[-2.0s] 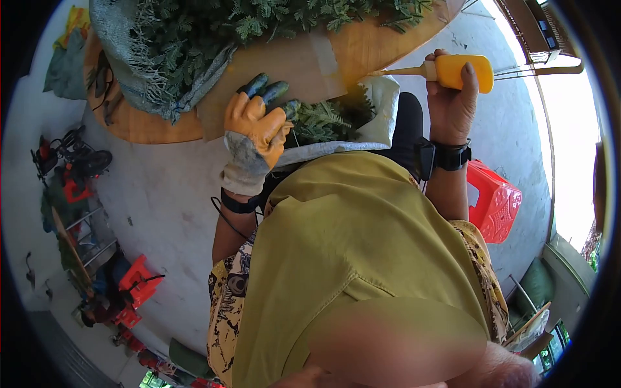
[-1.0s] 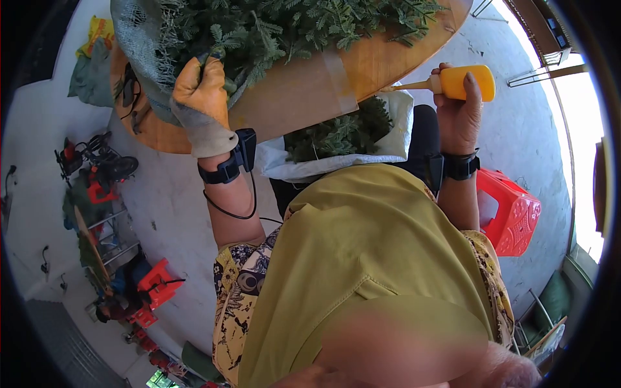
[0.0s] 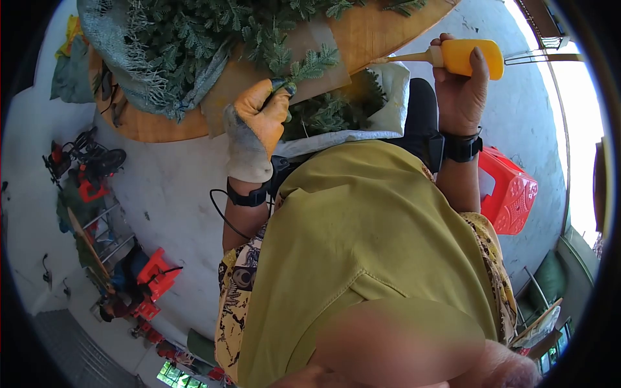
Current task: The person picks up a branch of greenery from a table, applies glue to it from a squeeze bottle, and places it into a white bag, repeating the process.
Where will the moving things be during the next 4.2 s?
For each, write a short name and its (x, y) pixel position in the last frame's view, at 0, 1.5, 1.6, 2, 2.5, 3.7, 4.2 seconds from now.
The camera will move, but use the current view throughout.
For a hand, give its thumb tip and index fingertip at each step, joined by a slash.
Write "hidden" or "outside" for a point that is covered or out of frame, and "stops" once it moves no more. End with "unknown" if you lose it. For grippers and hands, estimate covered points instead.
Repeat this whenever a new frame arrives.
yellow glue squeeze bottle: (468, 58) (429, 20) (431, 21) (436, 25) (464, 48) (463, 50) (461, 41)
green fir sprig: (310, 65) (307, 66) (308, 65) (309, 63) (325, 112) hidden hidden
green fir sprig: (276, 54) (276, 54) (276, 54) (276, 54) (276, 54) (297, 68) (295, 58)
left hand: (286, 92)/(290, 88) (284, 92)/(284, 94) (284, 92)/(285, 94) (283, 90)/(285, 89) (302, 127)/(301, 122) (280, 75)/(275, 67) (290, 90)/(267, 88)
right hand: (477, 50)/(453, 37) (433, 11)/(412, 2) (434, 12)/(413, 4) (442, 15)/(423, 6) (474, 40)/(454, 29) (471, 42)/(449, 32) (471, 32)/(448, 21)

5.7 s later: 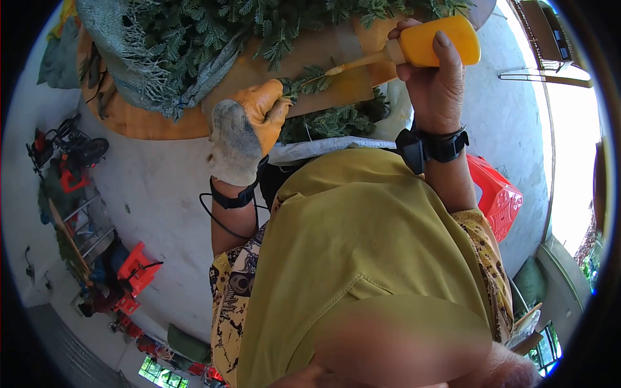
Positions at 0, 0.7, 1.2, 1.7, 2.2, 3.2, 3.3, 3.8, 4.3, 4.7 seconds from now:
yellow glue squeeze bottle: (436, 44) (451, 56) (465, 68) (475, 77) (476, 79) (475, 75) (475, 75) (482, 79) (462, 51) (443, 42)
green fir sprig: (308, 82) (317, 81) (315, 82) (310, 126) hidden hidden hidden hidden hidden hidden
green fir sprig: hidden hidden hidden hidden hidden (190, 48) (184, 37) (307, 61) (321, 79) (316, 82)
left hand: (285, 101)/(274, 102) (287, 100)/(276, 99) (284, 98)/(272, 98) (283, 145)/(273, 144) (272, 64)/(254, 69) (175, 80)/(176, 71) (178, 81)/(182, 70) (278, 84)/(284, 85) (285, 92)/(283, 94) (289, 89)/(290, 80)
right hand: (442, 36)/(415, 23) (459, 49)/(431, 35) (471, 63)/(451, 47) (485, 71)/(464, 56) (485, 73)/(462, 59) (483, 69)/(464, 55) (484, 70)/(466, 56) (491, 74)/(470, 58) (480, 47)/(445, 26) (455, 36)/(422, 21)

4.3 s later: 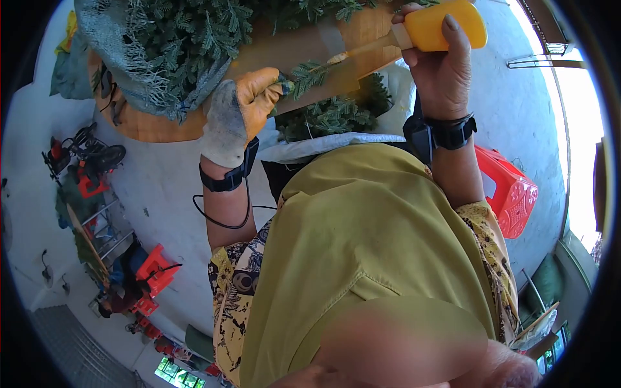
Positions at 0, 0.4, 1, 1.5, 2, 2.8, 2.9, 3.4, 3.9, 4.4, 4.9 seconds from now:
yellow glue squeeze bottle: (441, 28) (417, 22) (420, 28) (435, 35) (453, 42) (469, 56) (470, 56) (468, 56) (471, 55) (467, 53) (437, 23)
green fir sprig: hidden hidden hidden hidden hidden hidden hidden (209, 55) (275, 84) (280, 71) (288, 64)
left hand: (274, 91)/(272, 92) (278, 88)/(280, 80) (276, 88)/(273, 89) (277, 90)/(280, 81) (276, 90)/(276, 80) (238, 51)/(225, 50) (215, 39)/(202, 37) (182, 63)/(185, 57) (206, 84)/(202, 71) (263, 100)/(253, 92) (283, 87)/(259, 81)
right hand: (457, 20)/(420, 6) (426, 13)/(394, 4) (428, 22)/(402, 11) (440, 28)/(418, 17) (458, 34)/(435, 22) (477, 49)/(453, 37) (478, 49)/(453, 38) (475, 49)/(452, 37) (481, 49)/(459, 36) (478, 46)/(453, 32) (446, 17)/(415, 2)

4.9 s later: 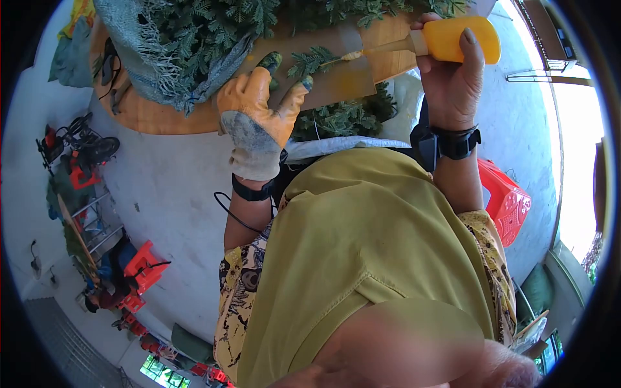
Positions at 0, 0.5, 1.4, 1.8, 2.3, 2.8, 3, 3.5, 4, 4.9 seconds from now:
yellow glue squeeze bottle: (458, 40) (432, 25) (426, 22) (442, 30) (454, 38) (473, 52) (472, 58) (480, 63) (482, 68) (464, 55)
green fir sprig: (310, 63) (307, 66) (307, 68) (311, 68) (314, 68) (321, 100) (315, 127) hidden hidden hidden
green fir sprig: hidden hidden hidden hidden hidden hidden hidden hidden (287, 41) (321, 61)
left hand: (303, 85)/(279, 77) (298, 91)/(283, 98) (301, 90)/(282, 100) (301, 91)/(280, 102) (305, 90)/(285, 101) (297, 118)/(283, 121) (301, 147)/(281, 144) (275, 24)/(247, 27) (249, 49)/(256, 48) (281, 57)/(274, 60)
right hand: (468, 36)/(439, 17) (443, 18)/(405, 5) (428, 13)/(398, 5) (446, 22)/(425, 13) (460, 31)/(443, 20) (481, 44)/(460, 33) (480, 50)/(460, 39) (488, 56)/(471, 44) (491, 61)/(473, 48) (475, 52)/(449, 32)

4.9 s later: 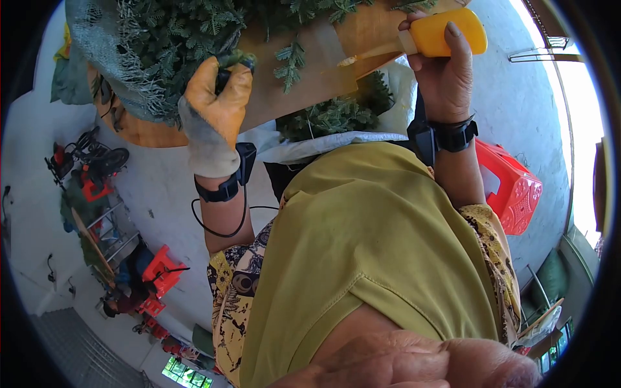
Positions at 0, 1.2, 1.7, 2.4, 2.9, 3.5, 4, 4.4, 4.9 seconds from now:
yellow glue squeeze bottle: (444, 34) (404, 26) (398, 32) (417, 44) (404, 41) (408, 38) (416, 39) (408, 36) (413, 38)
green fir sprig: (289, 63) (284, 95) (288, 97) (291, 92) (288, 86) (289, 82) (290, 79) (289, 80) (296, 79)
left hand: (247, 67)/(244, 69) (259, 106)/(260, 109) (260, 108)/(260, 109) (262, 104)/(262, 109) (267, 102)/(266, 96) (275, 98)/(266, 100) (273, 97)/(263, 101) (274, 96)/(265, 99) (269, 100)/(267, 93)
right hand: (455, 29)/(426, 11) (417, 12)/(382, 8) (403, 25)/(370, 16) (428, 37)/(397, 26) (407, 32)/(386, 23) (413, 29)/(389, 19) (423, 29)/(397, 16) (410, 28)/(389, 16) unknown

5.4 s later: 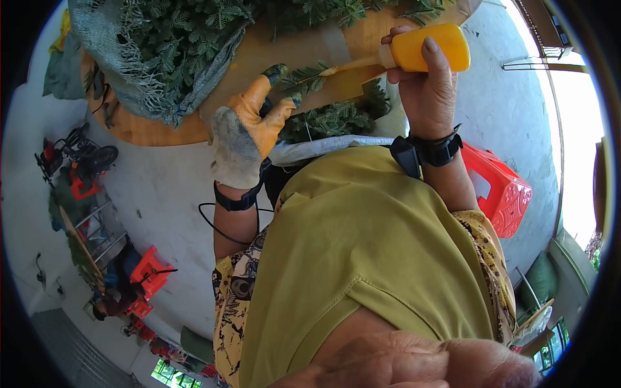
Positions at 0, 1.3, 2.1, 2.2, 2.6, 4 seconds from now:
yellow glue squeeze bottle: (427, 49) (459, 61) (480, 75) stops
green fir sprig: (304, 80) (309, 78) (327, 133) (327, 133) hidden hidden
left hand: (286, 97)/(280, 80) (287, 94)/(278, 95) (293, 148)/(290, 136) (300, 138)/(292, 125) (279, 42)/(257, 39) (222, 85)/(227, 72)
right hand: (431, 42)/(412, 30) (466, 54)/(445, 39) (491, 68)/(469, 52) (492, 69)/(469, 53) (491, 67)/(467, 52) (488, 65)/(464, 49)

